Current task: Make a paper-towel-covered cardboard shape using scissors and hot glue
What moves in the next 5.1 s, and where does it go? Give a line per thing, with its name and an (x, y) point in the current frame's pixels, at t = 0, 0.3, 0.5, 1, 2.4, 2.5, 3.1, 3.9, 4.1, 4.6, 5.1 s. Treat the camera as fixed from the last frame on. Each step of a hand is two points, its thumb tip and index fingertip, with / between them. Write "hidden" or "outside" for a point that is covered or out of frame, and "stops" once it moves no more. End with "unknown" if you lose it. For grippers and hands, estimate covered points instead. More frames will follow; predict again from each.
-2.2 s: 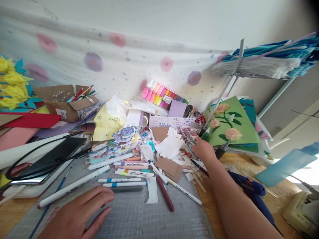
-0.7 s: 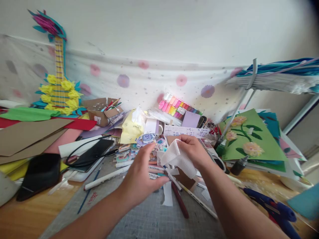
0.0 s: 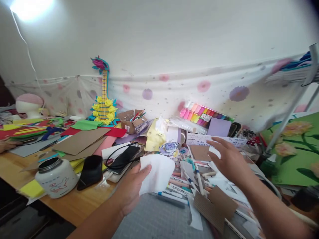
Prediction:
white paper towel: (156, 173) (162, 184) (166, 195) (166, 197) (164, 183) (162, 183) (169, 198) (175, 189) (173, 186) (173, 191) (177, 176)
left hand: (154, 165)/(156, 160) (160, 173)/(165, 173) (165, 180)/(174, 183) (157, 180)/(163, 178) (161, 173)/(166, 169) (161, 174)/(166, 169) (166, 181)/(171, 180) (171, 187)/(176, 188) (168, 182)/(173, 183) (169, 185)/(175, 189) (168, 180)/(166, 166)
right hand: (209, 153)/(205, 146) (180, 179)/(176, 169) (169, 186)/(164, 180) (195, 170)/(186, 162) (172, 191)/(182, 199) (172, 192)/(181, 199) (177, 188)/(175, 188) (183, 176)/(180, 177) (176, 186)/(178, 189) (181, 183)/(178, 182) (188, 169)/(187, 169)

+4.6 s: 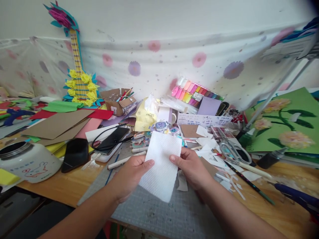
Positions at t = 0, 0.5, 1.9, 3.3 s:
white paper towel: (161, 165) (165, 152) (153, 152) (154, 191)
large silver scissors: (228, 147) (228, 147) (237, 140) (188, 147)
left hand: (157, 161)/(163, 164) (156, 156)/(155, 144) (143, 152)/(144, 142) (161, 174)/(166, 167)
right hand: (168, 158)/(166, 157) (176, 145)/(175, 145) (230, 142)/(237, 132) (177, 163)/(177, 149)

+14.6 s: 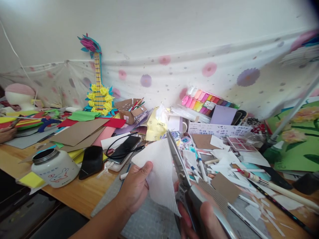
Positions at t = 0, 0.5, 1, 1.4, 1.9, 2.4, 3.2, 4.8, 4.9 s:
white paper towel: (159, 173) (169, 187) (170, 191) (176, 194) (175, 197) (177, 192) (179, 182) stops
large silver scissors: (185, 185) (205, 166) (200, 171) (202, 167) (207, 165) (208, 163) (214, 157) (204, 168) (205, 167)
left hand: (154, 161)/(157, 152) (166, 172)/(170, 169) (169, 174)/(174, 173) (171, 180)/(175, 174) (170, 183)/(172, 179) (173, 182)/(175, 166) (173, 179)/(178, 180) (178, 180)/(181, 173) (177, 179)/(179, 173)
right hand: (205, 204)/(176, 188) (199, 173)/(192, 160) (182, 183)/(185, 162) (187, 179)/(188, 164) (190, 177)/(193, 159) (191, 176)/(193, 157) (194, 170)/(201, 155) (185, 175)/(190, 162) (187, 173)/(192, 160)

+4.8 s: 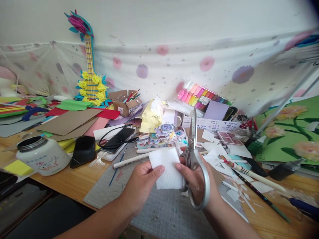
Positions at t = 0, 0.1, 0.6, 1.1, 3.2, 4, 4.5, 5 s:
white paper towel: (166, 168) (167, 169) (127, 135) (130, 136) (136, 142) (144, 148) (142, 146) (147, 152)
large silver scissors: (193, 156) (194, 155) (165, 170) hidden (163, 175) (167, 173) (165, 171) (190, 158)
left hand: (168, 166)/(172, 161) (167, 166)/(170, 161) (128, 137)/(128, 136) (131, 137)/(132, 134) (134, 140)/(137, 130) (143, 146)/(147, 140) (143, 146)/(147, 139) (146, 150)/(150, 144)
right hand: (174, 162)/(181, 151) (177, 161)/(182, 150) (181, 184)/(156, 182) unknown

